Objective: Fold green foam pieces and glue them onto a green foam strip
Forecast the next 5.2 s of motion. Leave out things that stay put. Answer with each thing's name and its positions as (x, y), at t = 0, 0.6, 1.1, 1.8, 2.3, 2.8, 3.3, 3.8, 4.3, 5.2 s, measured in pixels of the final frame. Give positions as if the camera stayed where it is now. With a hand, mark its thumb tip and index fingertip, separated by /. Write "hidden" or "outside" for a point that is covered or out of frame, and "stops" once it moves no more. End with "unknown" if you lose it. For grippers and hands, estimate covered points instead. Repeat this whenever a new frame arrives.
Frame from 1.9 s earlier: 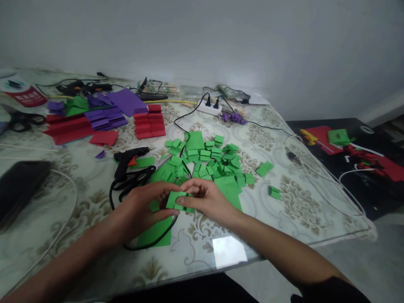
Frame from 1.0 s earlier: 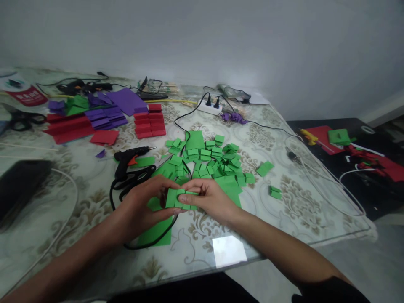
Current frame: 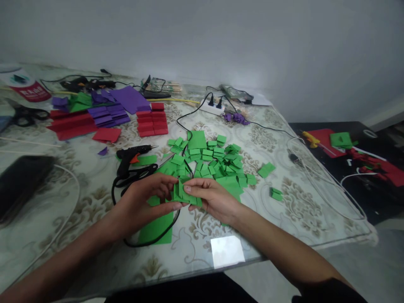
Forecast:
left hand: (180, 204)/(179, 185) (178, 203)/(179, 186) (180, 205)/(180, 187) (175, 197)/(178, 197) (176, 195)/(176, 198) (180, 200)/(177, 199) (164, 194)/(157, 191) (168, 195)/(177, 182) (175, 199)/(181, 187) (165, 190)/(163, 176)
right hand: (184, 188)/(183, 188) (183, 192)/(184, 188) (181, 195)/(187, 186) (184, 196)/(183, 195) (184, 191)/(184, 189) (186, 188)/(186, 191) (191, 176)/(191, 180) (181, 194)/(182, 190) (182, 192)/(183, 194) (184, 188)/(183, 190)

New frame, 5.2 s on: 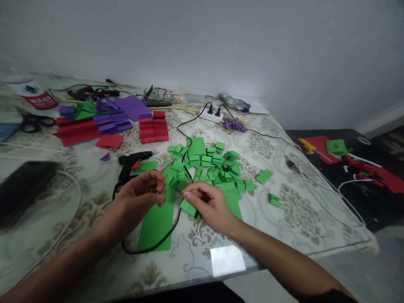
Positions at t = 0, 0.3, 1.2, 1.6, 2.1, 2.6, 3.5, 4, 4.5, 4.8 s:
green foam strip with folded pieces: (189, 207) (189, 208) (189, 214) (188, 214) (186, 213) (188, 210) (180, 199) stops
left hand: (166, 195)/(164, 181) (164, 198)/(165, 186) (173, 202)/(172, 209) (173, 202)/(169, 204) (178, 201)/(171, 200) (175, 194)/(175, 194) (172, 187)/(172, 188) (178, 198)/(178, 187) stops
right hand: (184, 194)/(183, 195) (183, 195)/(178, 193) (177, 207)/(182, 201) (176, 207)/(186, 198) (181, 202)/(180, 205) (182, 198)/(182, 199) (181, 204)/(179, 190) (183, 202)/(182, 180) (184, 197)/(182, 181) (183, 198)/(181, 185)

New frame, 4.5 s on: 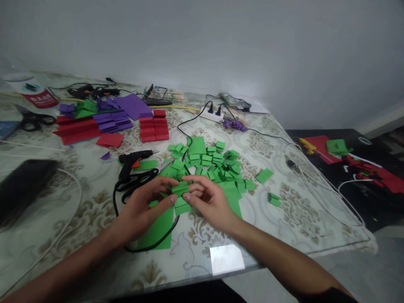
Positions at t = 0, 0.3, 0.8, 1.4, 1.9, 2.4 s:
left hand: (177, 195)/(178, 187) (177, 197)/(179, 187) (178, 200)/(178, 186) (178, 203)/(178, 187) (177, 194)/(177, 188) (134, 159)/(120, 170)
right hand: (184, 196)/(182, 180) (184, 197)/(182, 184) (184, 198)/(182, 187) (182, 197)/(182, 189) (186, 187)/(183, 186) (189, 189)/(184, 185)

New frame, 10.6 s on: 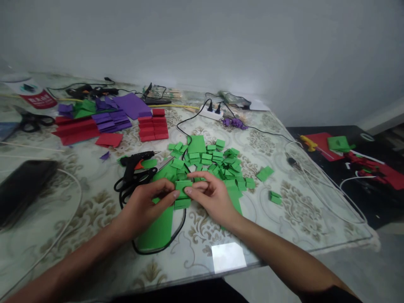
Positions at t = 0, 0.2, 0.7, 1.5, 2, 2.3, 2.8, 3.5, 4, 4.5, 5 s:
right hand: (183, 192)/(188, 179) (183, 192)/(186, 187) (182, 195)/(185, 189) (180, 197)/(187, 190) (181, 196)/(187, 189) (181, 198)/(188, 189) (180, 198)/(188, 190) (178, 199)/(189, 195) (179, 197)/(189, 198) (179, 196)/(192, 202) (178, 197)/(189, 199)

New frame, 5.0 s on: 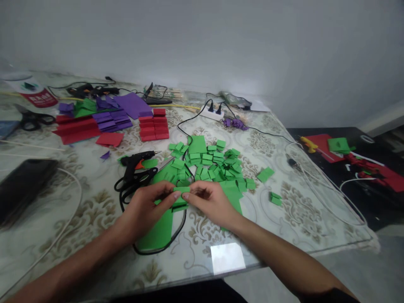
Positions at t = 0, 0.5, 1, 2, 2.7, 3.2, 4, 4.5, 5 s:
right hand: (179, 197)/(190, 200) (181, 195)/(191, 202) (181, 195)/(193, 202) (179, 198)/(193, 206) (178, 199)/(193, 206) (178, 199)/(194, 206) (179, 198)/(197, 205) (178, 200)/(192, 210) (177, 202)/(188, 212)

